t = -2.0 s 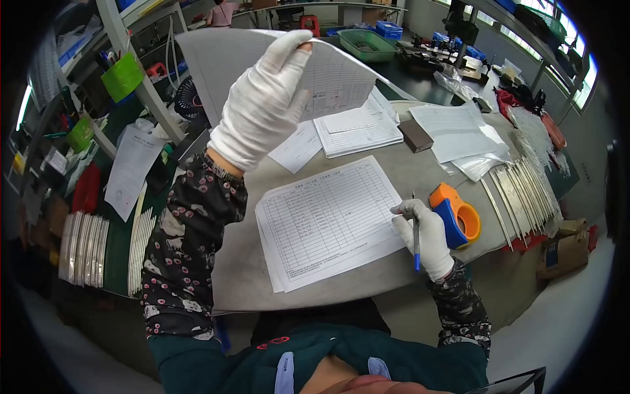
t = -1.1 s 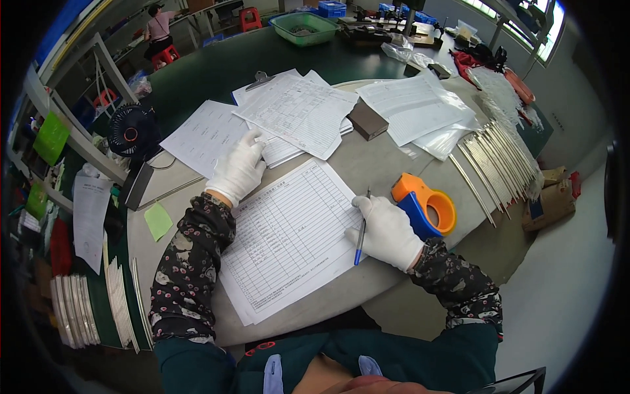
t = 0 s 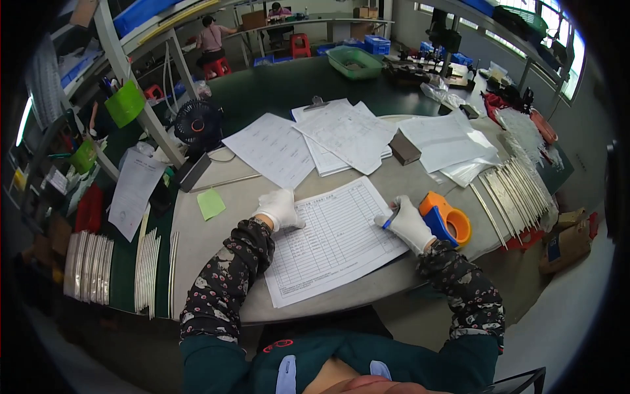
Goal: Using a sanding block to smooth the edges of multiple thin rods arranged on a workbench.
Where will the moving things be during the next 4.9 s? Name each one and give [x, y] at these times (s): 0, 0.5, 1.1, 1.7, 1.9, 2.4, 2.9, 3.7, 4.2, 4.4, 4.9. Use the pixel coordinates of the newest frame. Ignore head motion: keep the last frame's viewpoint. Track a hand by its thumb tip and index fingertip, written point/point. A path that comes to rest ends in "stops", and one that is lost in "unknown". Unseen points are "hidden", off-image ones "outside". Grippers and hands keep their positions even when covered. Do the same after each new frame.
stack of printed table forms: [330, 239] [322, 195] [270, 34] outside outside outside hidden hidden hidden hidden hidden
blue-capped pen: [393, 216] [410, 189] [518, 72] outside outside outside [275, 102] [263, 199] stops
orange and blue tape dispenser: [446, 219] [446, 219] [446, 219] [446, 219] [446, 219] [446, 219] [446, 219] [439, 213] [395, 177] [306, 164] [275, 146]
left hand: [301, 226]/[289, 202] [277, 200]/[281, 183] [149, 139]/[95, 126] [232, 251]/[216, 237] [237, 255]/[223, 240] [238, 261]/[230, 247] [237, 261]/[231, 247] [229, 260]/[224, 245] [224, 256]/[219, 242] [228, 256]/[223, 243] [234, 259]/[229, 248]
right hand: [376, 219]/[394, 205] [387, 197]/[396, 178] [433, 36]/[415, 29] outside outside outside [269, 74]/[260, 58] [429, 223]/[450, 206] [396, 202]/[406, 190] [315, 182]/[319, 171] [273, 159]/[284, 153]

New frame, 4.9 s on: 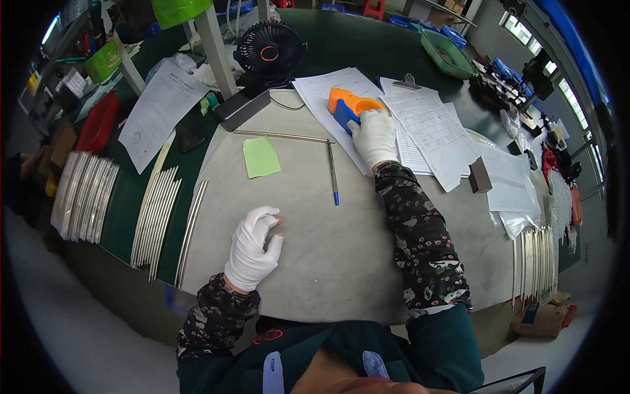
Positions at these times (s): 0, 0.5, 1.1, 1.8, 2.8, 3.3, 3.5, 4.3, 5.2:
bunch of thin metal rods: [532, 263] [532, 263] [532, 263] [532, 263] [532, 263] [532, 263] [532, 263] [527, 256] [498, 268]
left hand: [275, 236]/[275, 224] [277, 236]/[277, 223] [262, 230]/[265, 216] [263, 223]/[273, 213] [287, 239]/[297, 228] [285, 231]/[294, 220] [279, 224]/[291, 213] [279, 222]/[292, 212] [365, 242]/[380, 237]
right hand: [349, 125]/[362, 122] [351, 120]/[359, 108] [473, 227]/[484, 216] [500, 199]/[505, 192] [467, 133]/[466, 134] [509, 165]/[509, 155] [539, 241]/[542, 239] [531, 246]/[536, 261] [509, 252]/[516, 264]

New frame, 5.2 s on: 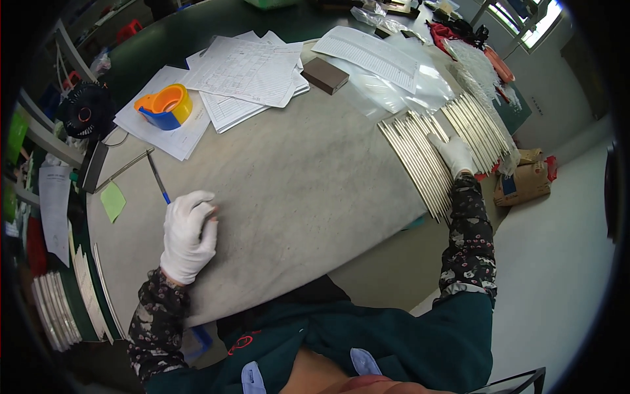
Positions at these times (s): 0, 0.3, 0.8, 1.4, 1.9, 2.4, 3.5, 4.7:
clear plastic bag: [382, 99] [382, 99] [382, 99] [362, 126] [372, 141] stops
bunch of thin metal rods: [421, 161] [367, 206] [250, 257] [242, 255] [235, 259] [251, 254] [282, 242] [283, 241]
left hand: [210, 222]/[212, 211] [365, 240]/[377, 204] [244, 282]/[250, 235] [274, 290]/[285, 247] [214, 310]/[216, 273] [280, 271]/[297, 227] [311, 174]/[315, 141] [336, 217]/[349, 178]
right hand: [429, 136]/[452, 144] [385, 168]/[415, 167] [270, 231]/[289, 222] [372, 161]/[359, 141] [288, 262]/[274, 211] [356, 222]/[353, 195] [370, 273]/[387, 226] [374, 239]/[374, 236]

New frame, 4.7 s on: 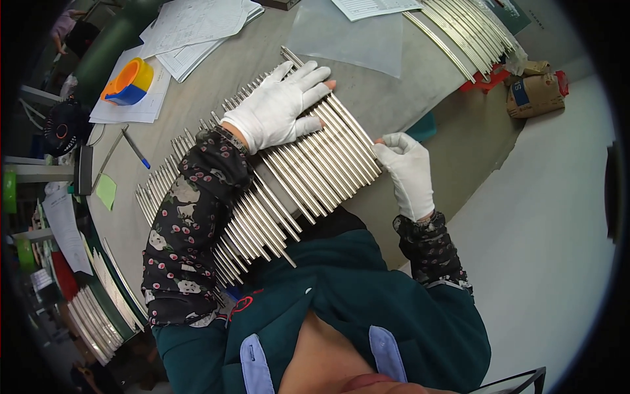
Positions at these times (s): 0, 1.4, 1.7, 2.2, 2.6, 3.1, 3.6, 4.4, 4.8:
bunch of thin metal rods: [266, 165] [259, 176] [250, 180] [248, 181] [241, 190] [228, 201] [221, 206] [250, 185] [254, 180]
left hand: [324, 125]/[329, 81] [263, 175]/[267, 113] [299, 135]/[295, 85] [237, 138]/[220, 98] [236, 122]/[216, 84] [212, 194]/[197, 142] [182, 229]/[170, 190] [222, 161]/[206, 119] [216, 162]/[200, 118]
right hand: [376, 144]/[376, 141] [363, 218]/[370, 224] [327, 283]/[324, 274] [311, 269]/[300, 259] [296, 291]/[276, 281] [285, 305]/[265, 297] [265, 318]/[251, 311] [276, 295]/[256, 275] [305, 272]/[294, 262]

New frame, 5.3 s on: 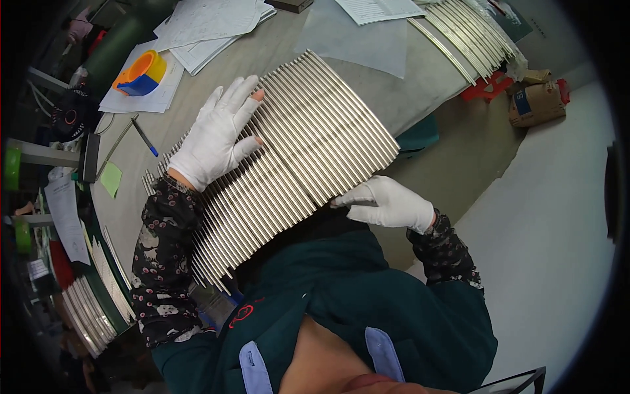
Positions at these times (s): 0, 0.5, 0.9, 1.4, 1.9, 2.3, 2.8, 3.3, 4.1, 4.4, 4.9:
bunch of thin metal rods: [271, 163] [282, 149] [282, 149] [271, 152] [257, 165] [270, 150] [283, 147] stops
brown sanding block: [290, 4] [290, 4] [290, 4] [290, 4] outside outside [429, 103] [426, 140] [447, 151] [403, 117] [440, 167]
left hand: [267, 144]/[259, 91] [345, 118]/[352, 80] [348, 116]/[354, 79] [354, 119]/[359, 82] [356, 123]/[346, 99] [358, 120]/[361, 87] [349, 123]/[352, 83] [343, 117]/[353, 82] [349, 114]/[359, 80] [348, 115]/[358, 81] [344, 122]/[353, 84]
right hand: [351, 214]/[339, 206] [413, 143]/[408, 156] [405, 135]/[403, 152] [415, 86]/[411, 92] [286, 11]/outside outside [422, 124]/[442, 93] [415, 162]/[427, 124] [436, 177]/[443, 143] [402, 148]/[407, 112] [431, 180]/[437, 146]

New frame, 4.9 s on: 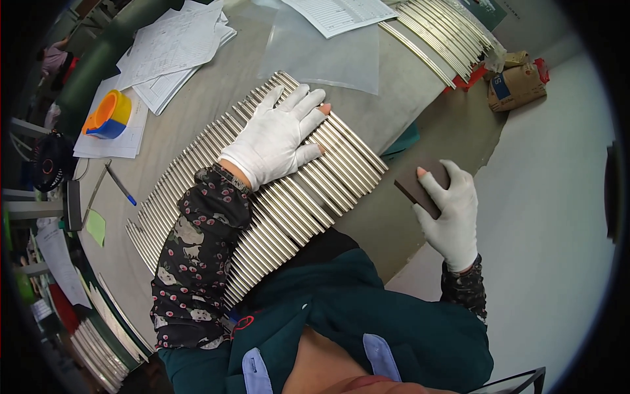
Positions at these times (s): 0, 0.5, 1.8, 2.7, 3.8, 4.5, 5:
brown sanding block: [423, 186] [399, 165] [411, 186] [420, 192] [399, 196] [395, 176] [421, 199]
left hand: [318, 150]/[324, 106] [313, 153]/[318, 109] [333, 133]/[337, 93] [326, 139]/[330, 97] [329, 144]/[330, 96] [313, 174]/[312, 119] [311, 173]/[311, 120]
right hand: [415, 199]/[419, 165] [394, 184]/[395, 148] [405, 210]/[411, 177] [415, 205]/[420, 171] [392, 218]/[399, 186] [387, 194]/[395, 159] [411, 219]/[419, 187]

